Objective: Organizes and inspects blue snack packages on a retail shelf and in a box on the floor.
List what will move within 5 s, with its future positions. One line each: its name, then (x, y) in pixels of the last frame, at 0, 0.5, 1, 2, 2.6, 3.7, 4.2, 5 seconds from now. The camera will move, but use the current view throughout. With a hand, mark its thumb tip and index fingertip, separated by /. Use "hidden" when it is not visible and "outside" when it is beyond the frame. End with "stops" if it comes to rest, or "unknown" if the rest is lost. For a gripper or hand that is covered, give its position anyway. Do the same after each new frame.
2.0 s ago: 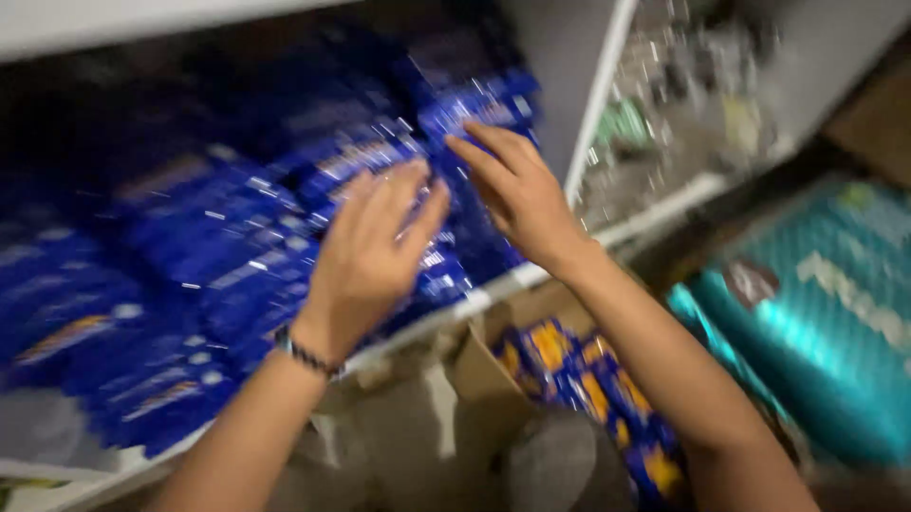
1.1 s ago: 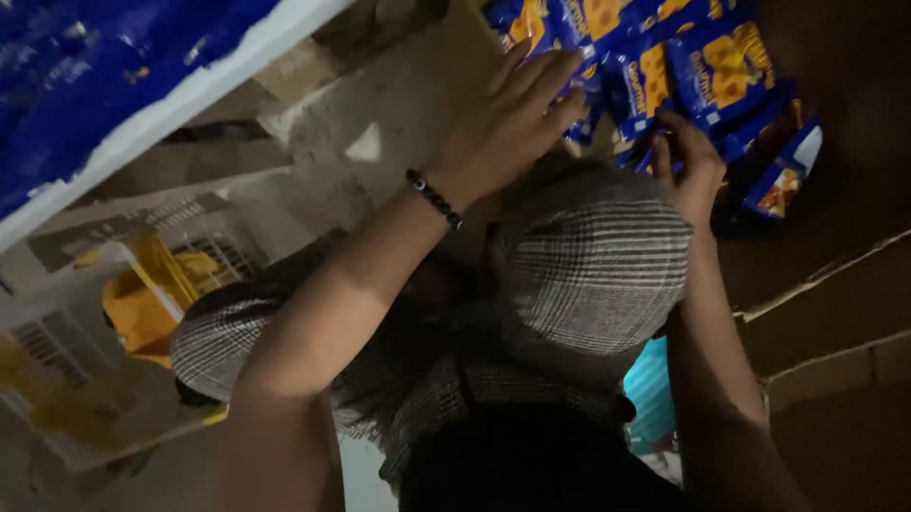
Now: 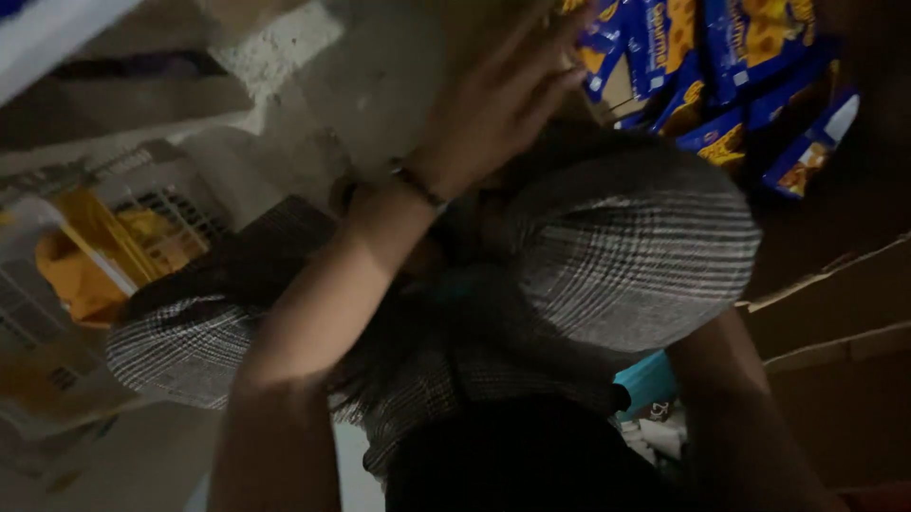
blue Cheesemiss cheese powder packet: outside outside outside outside outside (617, 14) (643, 96) (280, 2)
left hand: (569, 81)/(578, 12) (438, 166)/(419, 126) (369, 158)/(441, 167) (623, 46)/(630, 3) (518, 66)/(512, 65) (621, 43)/(612, 42) (550, 130)/(553, 90) outside
right hand: (578, 181)/(575, 163) (565, 235)/(558, 219) (575, 319)/(565, 302) (517, 202)/(514, 193) (534, 145)/(542, 132) (598, 113)/(563, 114) (698, 89)/(702, 52) outside

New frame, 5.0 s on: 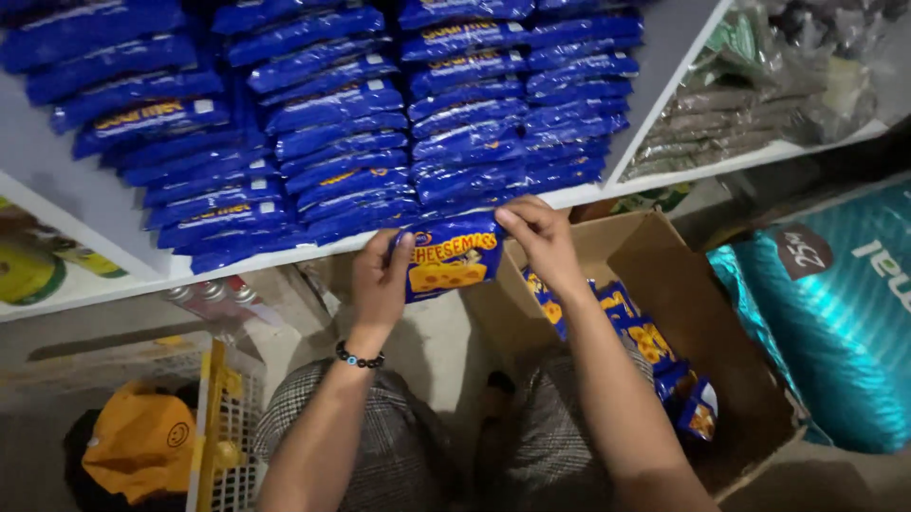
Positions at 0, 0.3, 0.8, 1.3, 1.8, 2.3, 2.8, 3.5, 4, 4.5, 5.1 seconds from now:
blue Cheesemiss cheese powder packet: (451, 257) (472, 271) (469, 271) (469, 260) (491, 246) (468, 269) (423, 284) (451, 307) (441, 291) (419, 249) (475, 262)
left hand: (409, 237)/(412, 242) (423, 243)/(438, 234) (430, 249)/(441, 242) (441, 258)/(445, 246) (466, 294)/(464, 277) (425, 266)/(424, 271) (349, 236)/(381, 234) (437, 282)/(431, 280) (395, 261)/(399, 257) (318, 242)/(359, 239) (470, 296)/(475, 280)
right hand: (502, 216)/(497, 217) (511, 211)/(505, 212) (511, 209)/(511, 188) (508, 214)/(496, 215) (561, 190)/(556, 208) (505, 228)/(504, 211) (494, 249)/(481, 246) (451, 291)/(448, 275) (501, 261)/(499, 254) (477, 277)/(468, 252) (526, 218)/(515, 203)

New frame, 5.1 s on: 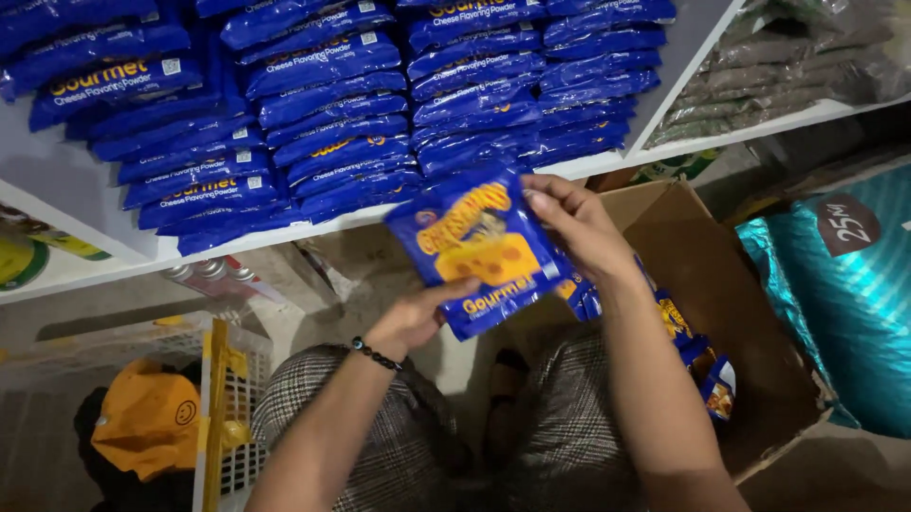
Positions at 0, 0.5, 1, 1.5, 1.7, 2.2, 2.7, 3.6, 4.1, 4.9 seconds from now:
blue Cheesemiss cheese powder packet: (478, 249) (485, 223) (495, 252) (515, 239) (497, 245) (496, 255) (494, 252) (492, 221) (429, 256) (431, 290)
left hand: (472, 285)/(478, 267) (419, 245)/(437, 225) (410, 238)/(431, 224) (442, 250)/(443, 250) (464, 265)/(452, 239) (453, 256)/(450, 257) (450, 265)/(446, 256) (454, 270)/(452, 247) (374, 228)/(382, 216) (415, 246)/(410, 257)
right hand: (532, 203)/(522, 187) (542, 210)/(548, 180) (533, 210)/(537, 207) (556, 191)/(555, 188) (536, 206)/(534, 203) (529, 206)/(526, 203) (513, 222)/(512, 215) (576, 181)/(573, 178) (500, 270)/(485, 232) (471, 238)/(453, 240)

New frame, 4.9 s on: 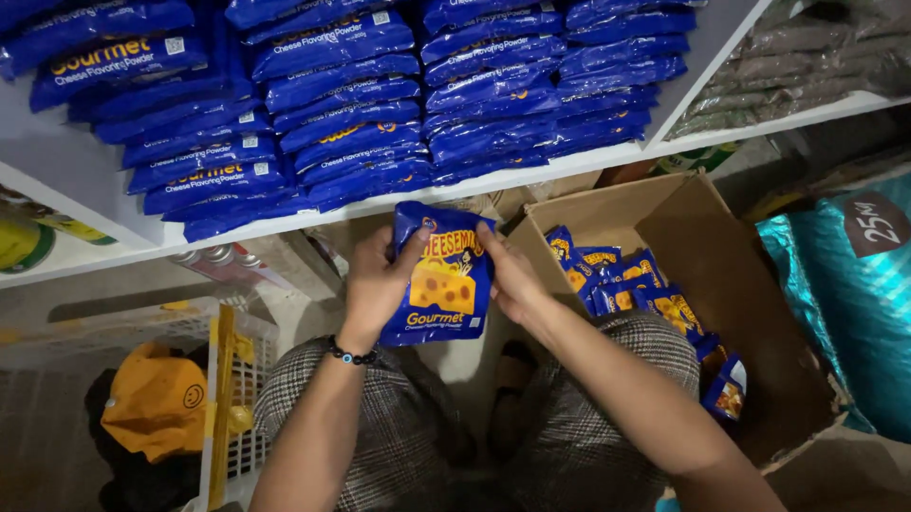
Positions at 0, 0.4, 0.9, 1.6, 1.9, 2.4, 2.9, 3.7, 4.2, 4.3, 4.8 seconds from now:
blue Cheesemiss cheese powder packet: (440, 277) (440, 278) (441, 279) (444, 270) (458, 253) (461, 256) stops
left hand: (424, 233)/(420, 244) (434, 236)/(431, 237) (435, 238)/(430, 235) (412, 234)/(423, 224) (438, 264)/(437, 230) (427, 244)/(437, 231) (430, 242)/(427, 237) (444, 261)/(439, 246) (437, 253)/(438, 247) (434, 252)/(436, 247) (451, 237)/(452, 228)
right hand: (480, 226)/(462, 229) (482, 229)/(467, 234) (481, 231)/(463, 235) (469, 241)/(456, 236) (488, 225)/(479, 211) (491, 224)/(485, 210) (491, 221)/(481, 213) (508, 210)/(482, 213) (520, 202)/(478, 210) (523, 200)/(478, 209) (526, 199)/(475, 203)

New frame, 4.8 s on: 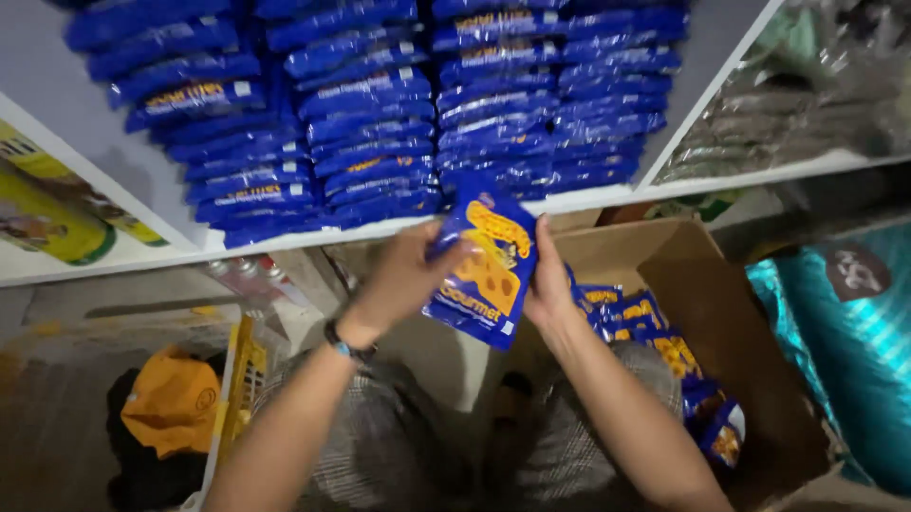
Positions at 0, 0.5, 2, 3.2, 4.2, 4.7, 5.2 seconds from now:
blue Cheesemiss cheese powder packet: (483, 270) (425, 257) outside outside hidden hidden hidden
blue Cheesemiss cheese powder packet: hidden hidden hidden hidden hidden (616, 327) (567, 321)
left hand: (470, 252)/(470, 244) (394, 240)/(400, 226) outside outside (406, 100)/(417, 42) (594, 328)/(603, 313) (561, 317)/(553, 310)
right hand: (541, 220)/(491, 222) (453, 314)/(457, 247) outside outside (527, 97)/(515, 32) (707, 354)/(704, 357) (586, 385)/(583, 368)

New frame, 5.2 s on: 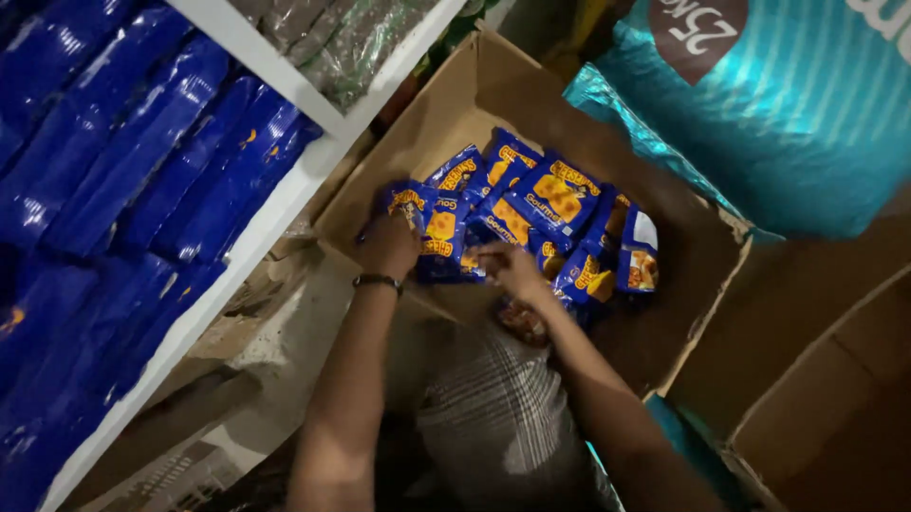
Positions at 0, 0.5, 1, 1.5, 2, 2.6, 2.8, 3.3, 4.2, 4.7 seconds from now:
blue Cheesemiss cheese powder packet: (427, 228) (432, 226) (441, 228) (431, 264) (298, 330) (220, 330) (237, 359) (245, 347) (243, 303) (258, 356)
left hand: (418, 230)/(409, 226) (406, 228)/(385, 220) (413, 217)/(412, 222) (376, 259)/(401, 255) (333, 356)/(336, 327) (179, 371)/(199, 340) (206, 365)/(232, 353) (240, 374)/(243, 351) (252, 356)/(231, 330) (258, 362)/(247, 343)
right hand: (488, 267)/(477, 253) (432, 262)/(426, 253) (445, 251)/(443, 244) (468, 261)/(460, 222) (274, 354)/(248, 302) (203, 275)/(207, 268) (195, 322)/(176, 284) (218, 302)/(219, 294) (227, 196)/(231, 202) (256, 343)/(221, 305)

